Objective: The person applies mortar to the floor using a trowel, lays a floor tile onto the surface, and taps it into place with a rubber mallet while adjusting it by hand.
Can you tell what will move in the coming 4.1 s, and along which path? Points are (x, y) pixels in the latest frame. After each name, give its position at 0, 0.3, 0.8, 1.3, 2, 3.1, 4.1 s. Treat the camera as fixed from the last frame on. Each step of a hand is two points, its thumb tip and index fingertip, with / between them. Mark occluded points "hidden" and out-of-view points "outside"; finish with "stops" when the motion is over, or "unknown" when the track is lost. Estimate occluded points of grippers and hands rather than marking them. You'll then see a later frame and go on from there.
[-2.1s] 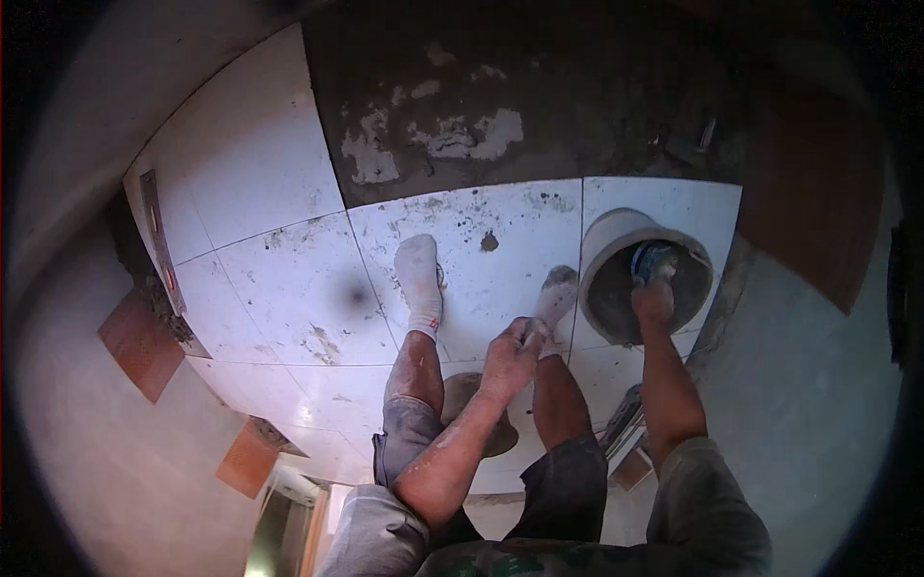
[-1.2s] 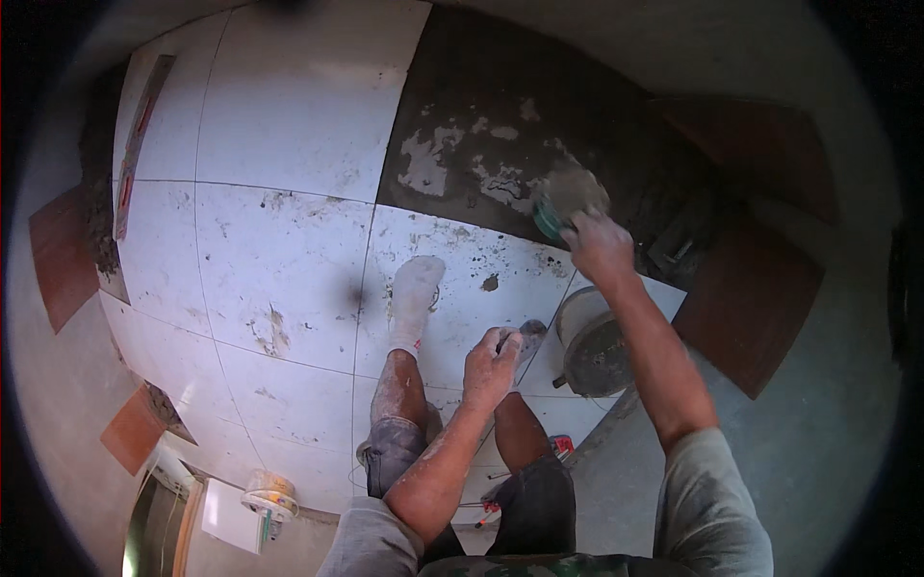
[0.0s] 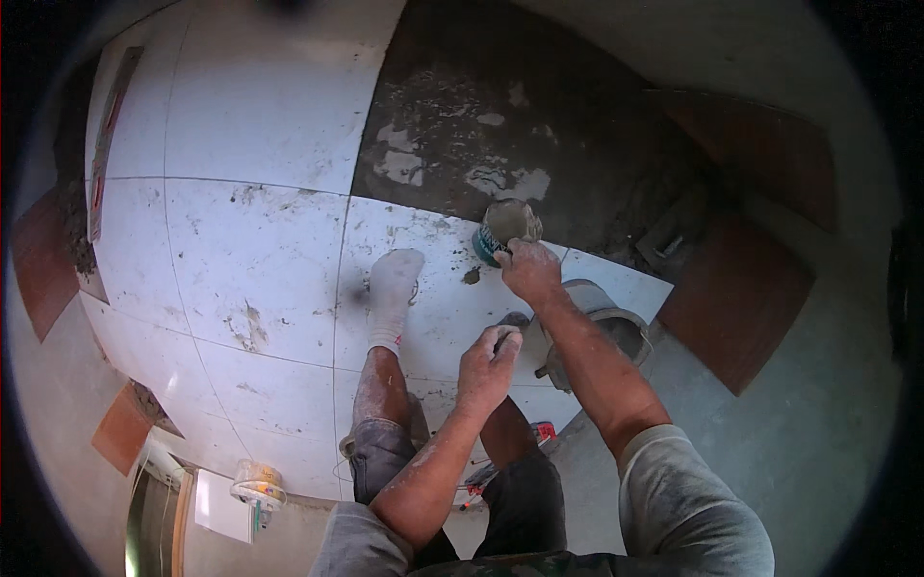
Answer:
green-labelled scoop can: (507, 232) (535, 236) (546, 251) (573, 214) (590, 242) (594, 352) (621, 361)
left hand: (512, 338)/(511, 334) (517, 339)/(513, 337) (514, 343)/(509, 340) (519, 344)/(511, 340) (521, 340)/(515, 337) (536, 345)/(525, 345) (542, 425)/(517, 411)
right hand: (499, 256)/(512, 251) (520, 251)/(531, 249) (528, 262)/(537, 261) (555, 225)/(565, 226) (566, 248)/(577, 246) (562, 354)/(563, 358) (636, 394)/(623, 395)

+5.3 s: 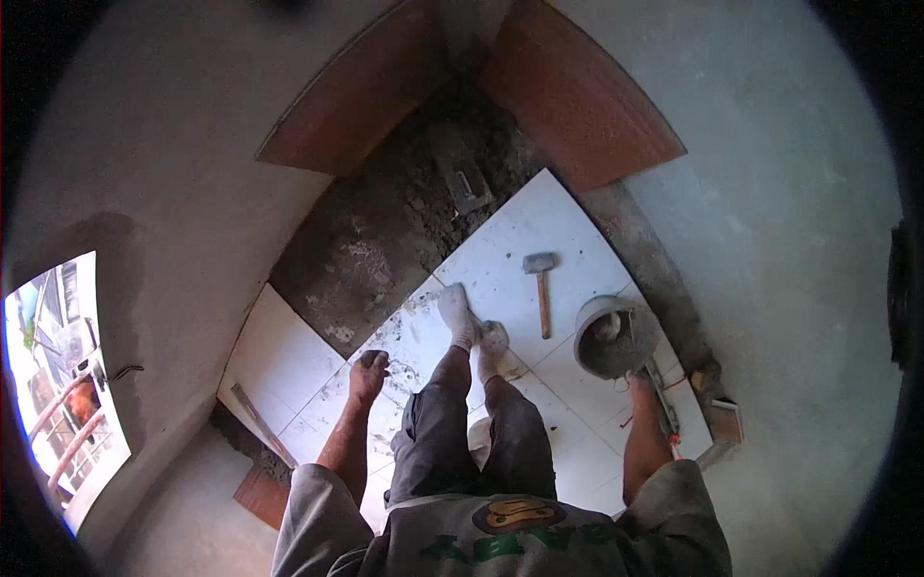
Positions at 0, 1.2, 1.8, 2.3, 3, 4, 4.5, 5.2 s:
large white floor tile with brown back: (354, 94) (413, 97) (472, 163) (454, 226) (374, 252) (371, 252) (368, 254) (362, 256)
left hand: (383, 355)/(385, 358) (287, 183)/(301, 176) (403, 233)/(409, 239) (367, 328)/(383, 332) (332, 347)/(339, 347) stops
right hand: (626, 369)/(633, 372) (468, 3)/(480, 2) (555, 93)/(569, 88) (535, 174)/(548, 183) (424, 226)/(435, 230) (422, 230)/(433, 238) (421, 227)/(434, 233) (415, 232)/(430, 242)

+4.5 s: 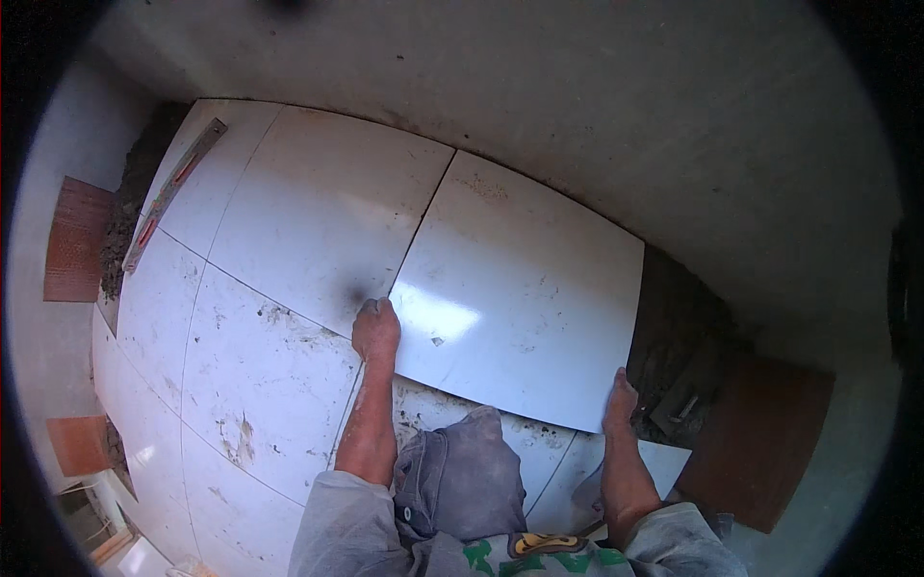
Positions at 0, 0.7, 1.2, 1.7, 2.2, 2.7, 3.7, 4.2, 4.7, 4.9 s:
rubber mallet with wooden handle: (723, 522) (723, 522) (723, 522) (723, 522) (723, 522) (723, 522) (723, 522) (650, 463) (553, 398) (543, 411)
left hand: (382, 298)/(379, 306) (374, 292)/(373, 299) (381, 292)/(378, 299) (382, 301)/(379, 306) (369, 360)/(347, 352) (392, 359)/(371, 339) (392, 355)/(371, 325) (380, 357)/(344, 333) (397, 360)/(360, 335) unknown
right hand: (623, 368)/(609, 381) (621, 367)/(608, 386) (623, 367)/(610, 385) (617, 369)/(609, 385) (617, 364)/(613, 378) (608, 370)/(615, 384) (680, 472)/(688, 464) (624, 468)/(625, 469) (539, 426)/(542, 421) (524, 429)/(527, 422)

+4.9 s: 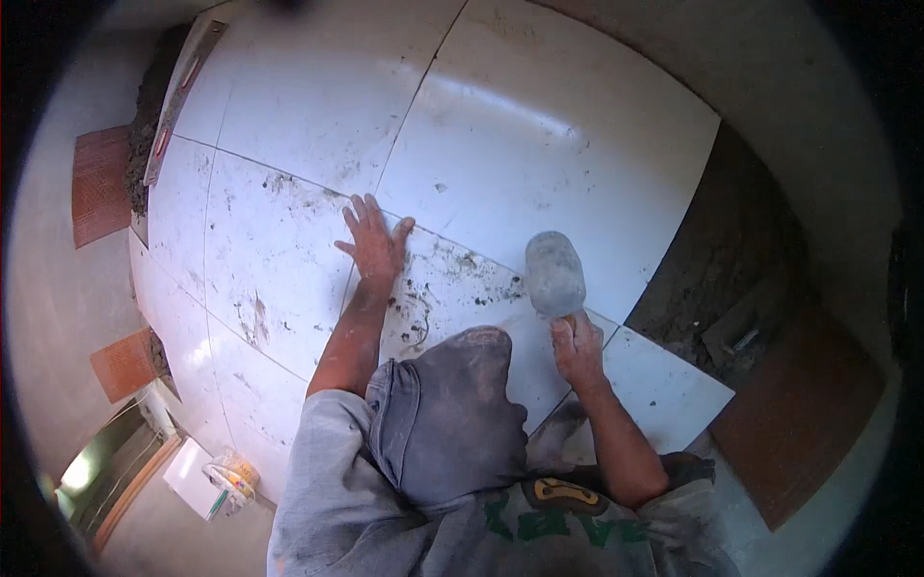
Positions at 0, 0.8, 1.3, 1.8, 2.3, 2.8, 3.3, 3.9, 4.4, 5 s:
rubber mallet with wooden handle: (559, 293) (568, 234) (638, 91) (776, 87) (816, 135) (733, 142) (715, 198) (610, 144) (459, 202) (412, 199)
right hand: (549, 318)/(557, 309) (590, 265)/(592, 283) (636, 195)/(614, 212) (715, 209)/(661, 204) (718, 209)/(667, 215) (606, 221)/(586, 218) (587, 232)/(571, 246) (569, 235)/(573, 225) (523, 239)/(540, 242) (492, 235)/(512, 236)

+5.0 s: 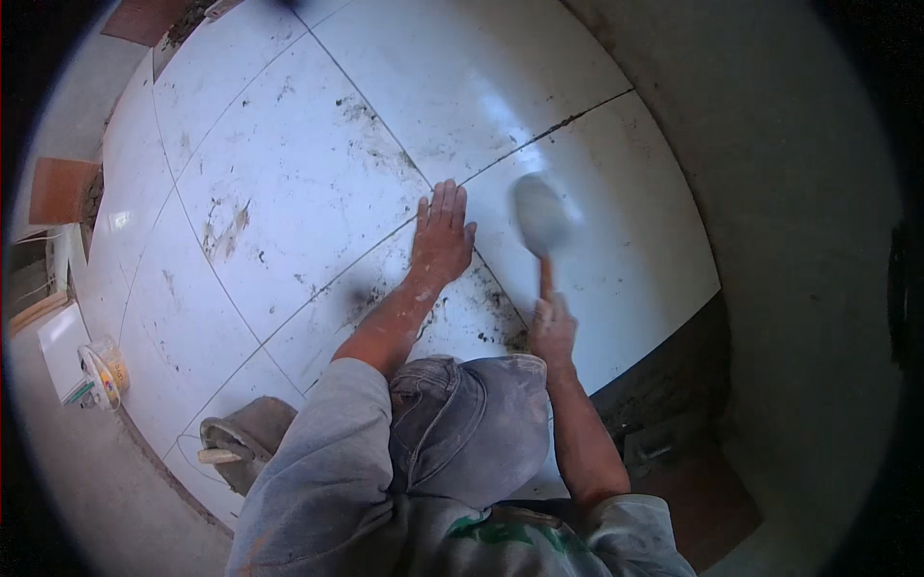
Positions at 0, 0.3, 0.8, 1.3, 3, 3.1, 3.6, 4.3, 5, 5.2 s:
rubber mallet with wooden handle: (544, 245) (513, 236) (623, 252) (567, 245) (683, 364) (616, 344) (645, 387) (610, 392) (526, 324) (508, 291)
left hand: (466, 222)/(454, 187) (465, 229)/(452, 193) (481, 253)/(461, 215) (479, 254)/(453, 212) (499, 288)/(511, 237) unknown
right hand: (531, 291)/(538, 298) (527, 296)/(535, 302) (593, 310)/(578, 317) (546, 299)/(539, 314) (608, 383)/(602, 379) (577, 363)/(574, 365) (610, 420)/(582, 419) (563, 387)/(561, 377) (513, 374)/(522, 369) (509, 356)/(508, 359)

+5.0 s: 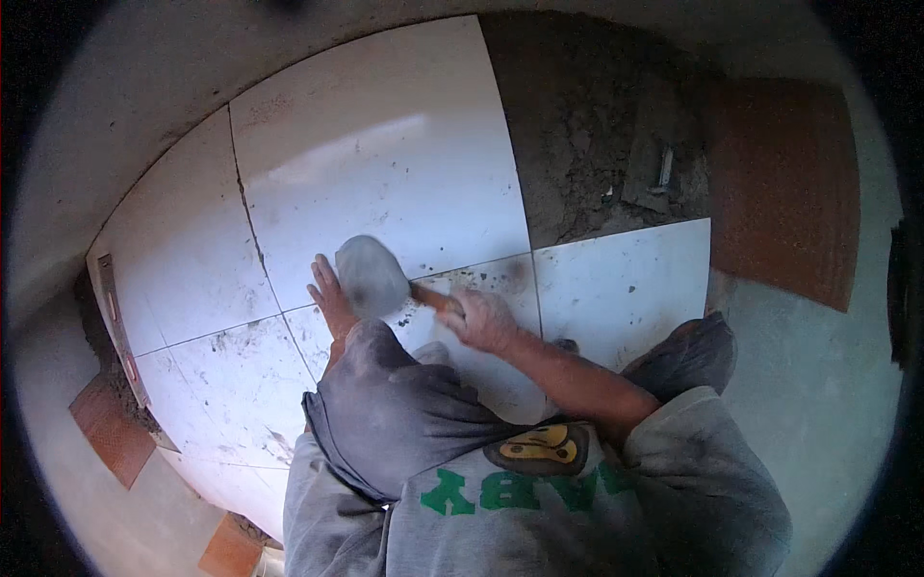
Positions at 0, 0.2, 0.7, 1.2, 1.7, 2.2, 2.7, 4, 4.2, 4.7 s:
rubber mallet with wooden handle: (396, 286) (356, 293) (394, 261) (398, 232) (499, 211) (469, 219) (459, 187) (472, 199) (452, 197) (432, 119)
left hand: (363, 285)/(339, 258) (362, 291)/(341, 267) (357, 281)/(333, 257) (385, 280)/(358, 245) (382, 278)/(337, 258) (450, 321)/(446, 288) (421, 285)/(396, 256) (277, 125)/(243, 124) (344, 149)/(305, 132) (382, 178)/(337, 150)
right hand: (434, 322)/(450, 301) (414, 319)/(436, 306) (437, 305)/(455, 303) (432, 290)/(444, 295) (507, 275)/(510, 289) (488, 273)/(491, 288) (490, 229)/(513, 256) (481, 255)/(491, 256) (463, 244)/(472, 263) (433, 178)/(435, 178)

